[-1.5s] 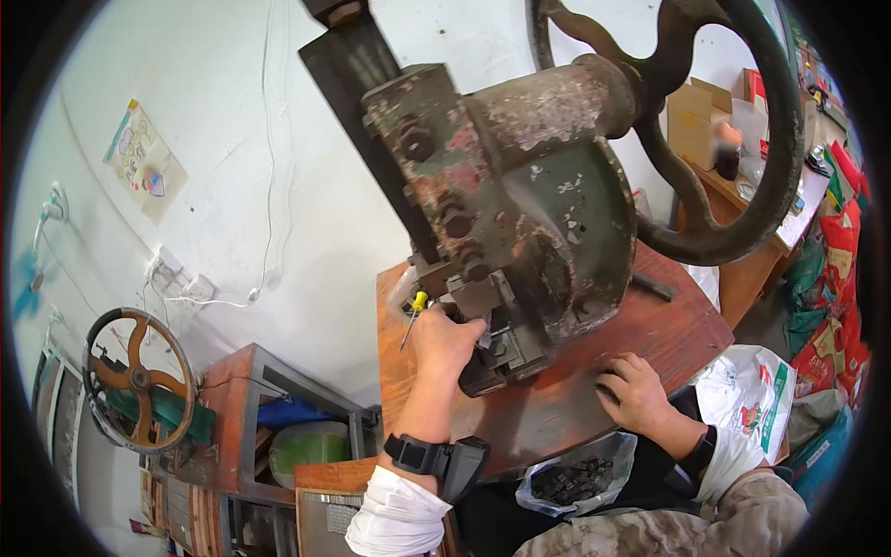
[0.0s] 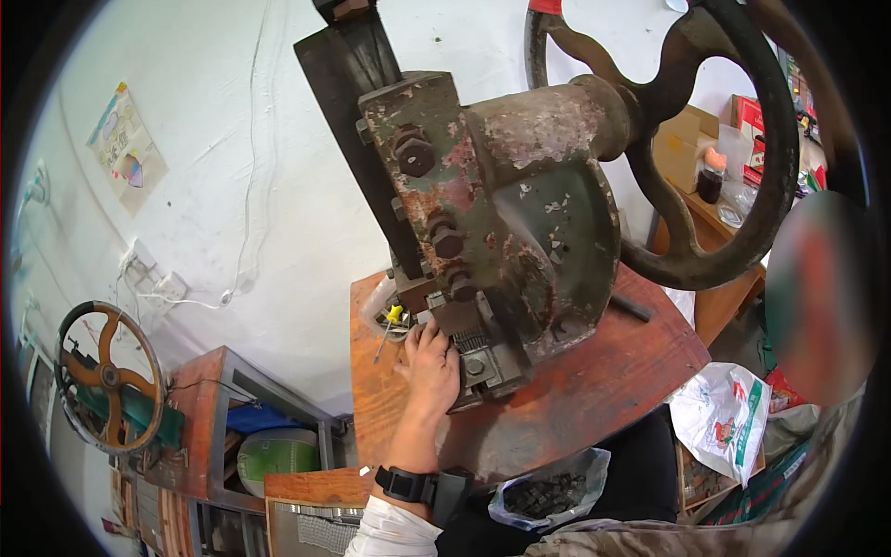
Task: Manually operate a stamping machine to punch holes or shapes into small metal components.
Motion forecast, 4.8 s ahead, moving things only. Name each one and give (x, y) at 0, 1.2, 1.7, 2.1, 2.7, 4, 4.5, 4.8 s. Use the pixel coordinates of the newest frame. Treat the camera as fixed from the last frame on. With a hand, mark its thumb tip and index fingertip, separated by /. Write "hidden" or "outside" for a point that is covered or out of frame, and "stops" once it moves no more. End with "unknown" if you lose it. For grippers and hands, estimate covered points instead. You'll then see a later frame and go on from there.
large dark iron press handwheel: (654, 109) hidden hidden hidden (622, 117) stops
stack of small metal strips: (469, 343) (452, 347) (411, 340) (380, 407) hidden hidden hidden hidden
stack of small metal strips: hidden hidden hidden (310, 529) (310, 529) (292, 534) (379, 402) (441, 347)
left hand: (449, 353)/(449, 332) (463, 367)/(448, 337) (427, 347)/(403, 330) (361, 401)/(390, 392) (490, 508)/(493, 508) (304, 544)/(296, 543) (385, 402)/(377, 392) (443, 339)/(421, 332)

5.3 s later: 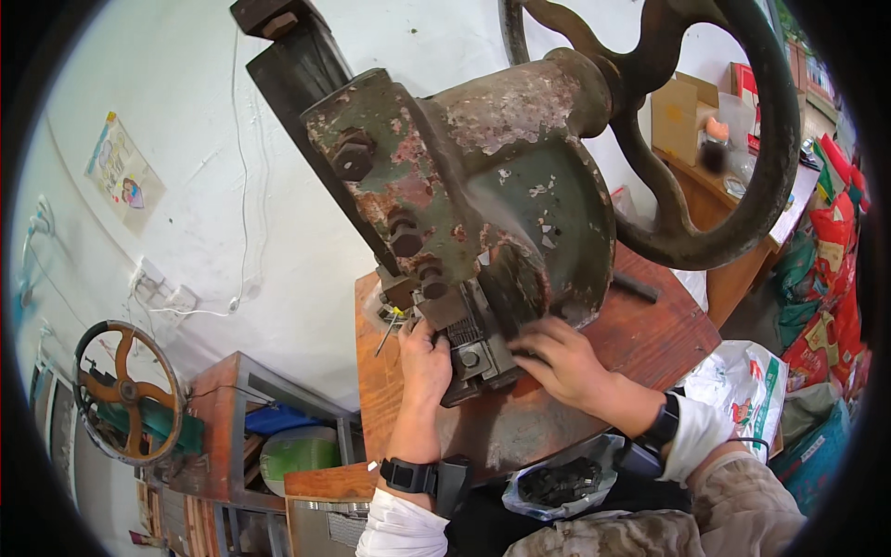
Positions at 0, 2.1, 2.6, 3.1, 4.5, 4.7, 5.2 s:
stack of small metal strips: (461, 331) (451, 331) (419, 326) (419, 445) hidden hidden hidden
left hand: (442, 336)/(443, 313) (475, 340)/(448, 304) (449, 331)/(423, 315) (455, 435)/(432, 422) (343, 527)/(330, 525) (336, 521)/(328, 522) (348, 529)/(333, 521)

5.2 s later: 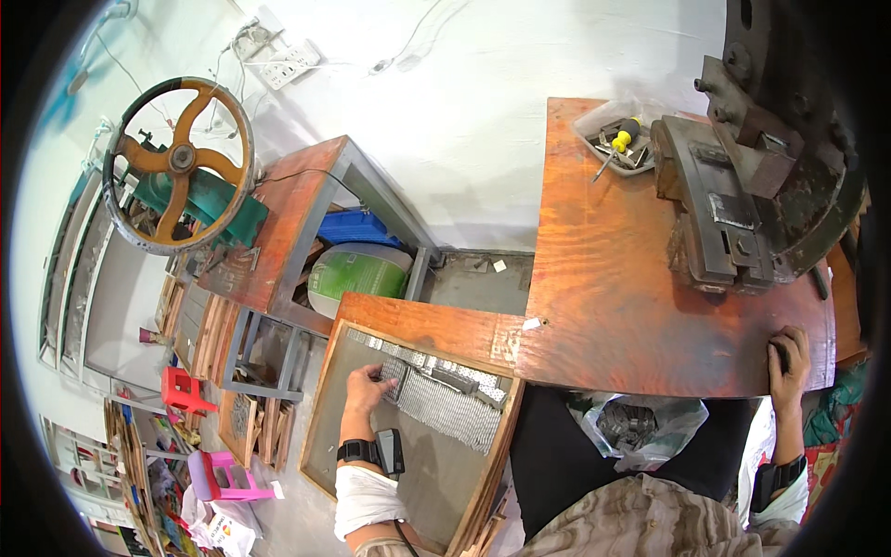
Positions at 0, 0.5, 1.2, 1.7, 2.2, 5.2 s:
stack of small metal strips: (393, 380) (394, 375) (746, 196) (770, 211) (758, 206) (718, 182)
left hand: (399, 383)/(383, 367) (396, 383)/(379, 368) (697, 215)/(669, 190) (705, 193)/(696, 177) (669, 200)/(673, 174) (703, 206)/(673, 169)
right hand: (775, 349)/(778, 343) (773, 349)/(777, 343) (762, 354)/(770, 345) (757, 356)/(765, 345) (722, 231)/(740, 210) unknown

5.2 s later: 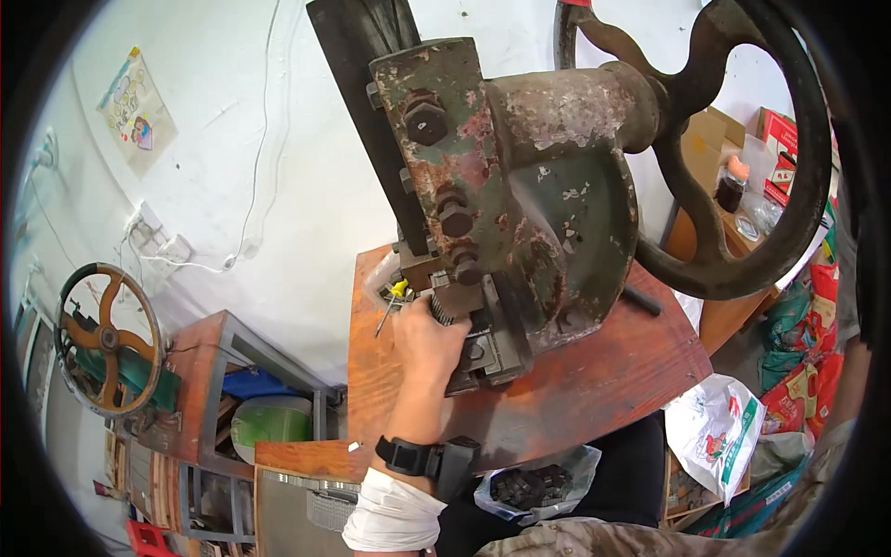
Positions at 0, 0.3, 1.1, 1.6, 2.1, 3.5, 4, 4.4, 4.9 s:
stack of small metal strips: (445, 308) (407, 407) (431, 407) (426, 405) (429, 403) hidden hidden hidden hidden
shiny flat row of metal pieces: hidden hidden hidden hidden hidden (409, 408) (409, 408) (416, 401) (290, 511)
left hand: (475, 313)/(447, 292) (422, 419)/(397, 403) (435, 430)/(406, 394) (435, 430)/(403, 397) (445, 410)/(411, 394) (330, 500)/(317, 498) (336, 452)/(324, 442) (411, 410)/(402, 404) (289, 510)/(290, 508)

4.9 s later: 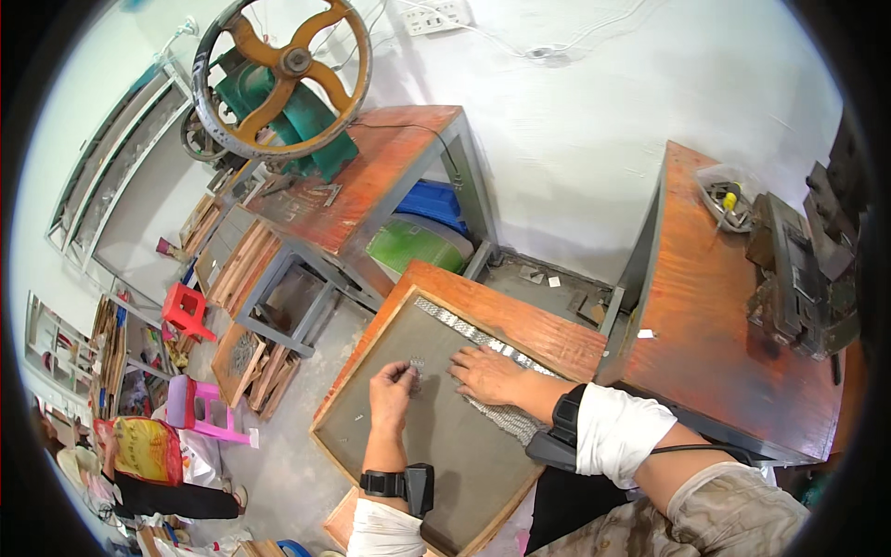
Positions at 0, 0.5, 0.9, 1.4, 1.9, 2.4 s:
stack of small metal strips: (477, 380) (477, 380) (475, 372) (474, 377) (462, 363) (799, 264)
shiny flat row of metal pieces: (415, 370) (473, 362) hidden hidden hidden hidden
left hand: (413, 368)/(413, 365) (478, 375)/(474, 360) (475, 383)/(465, 355) (470, 388)/(465, 359) (455, 372)/(443, 354) (775, 275)/(756, 242)
right hand: (457, 388)/(453, 372) (521, 405)/(512, 395) (673, 471)/(673, 458) (690, 485)/(693, 467) (692, 487)/(701, 468) (704, 494)/(714, 475)

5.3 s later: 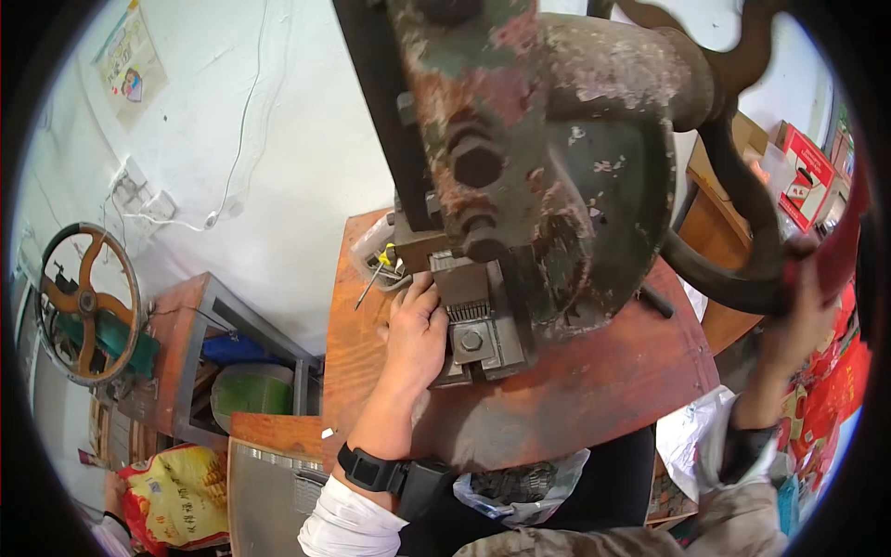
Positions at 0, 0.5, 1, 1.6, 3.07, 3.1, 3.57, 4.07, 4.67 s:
large dark iron press handwheel: (731, 77) (728, 151) (709, 241) stops
stack of small metal strips: (466, 309) (468, 284) (403, 367) (426, 400) hidden hidden hidden hidden hidden
stack of small metal strips: hidden hidden (315, 518) (315, 518) (306, 492) (306, 492) (301, 489) (324, 417) hidden
left hand: (447, 309)/(448, 284) (497, 287)/(462, 267) (408, 391)/(379, 366) (445, 403)/(404, 385) (314, 493)/(299, 481) (314, 493)/(298, 480) (310, 495)/(293, 481) (328, 420)/(321, 400) (463, 278)/(438, 267)

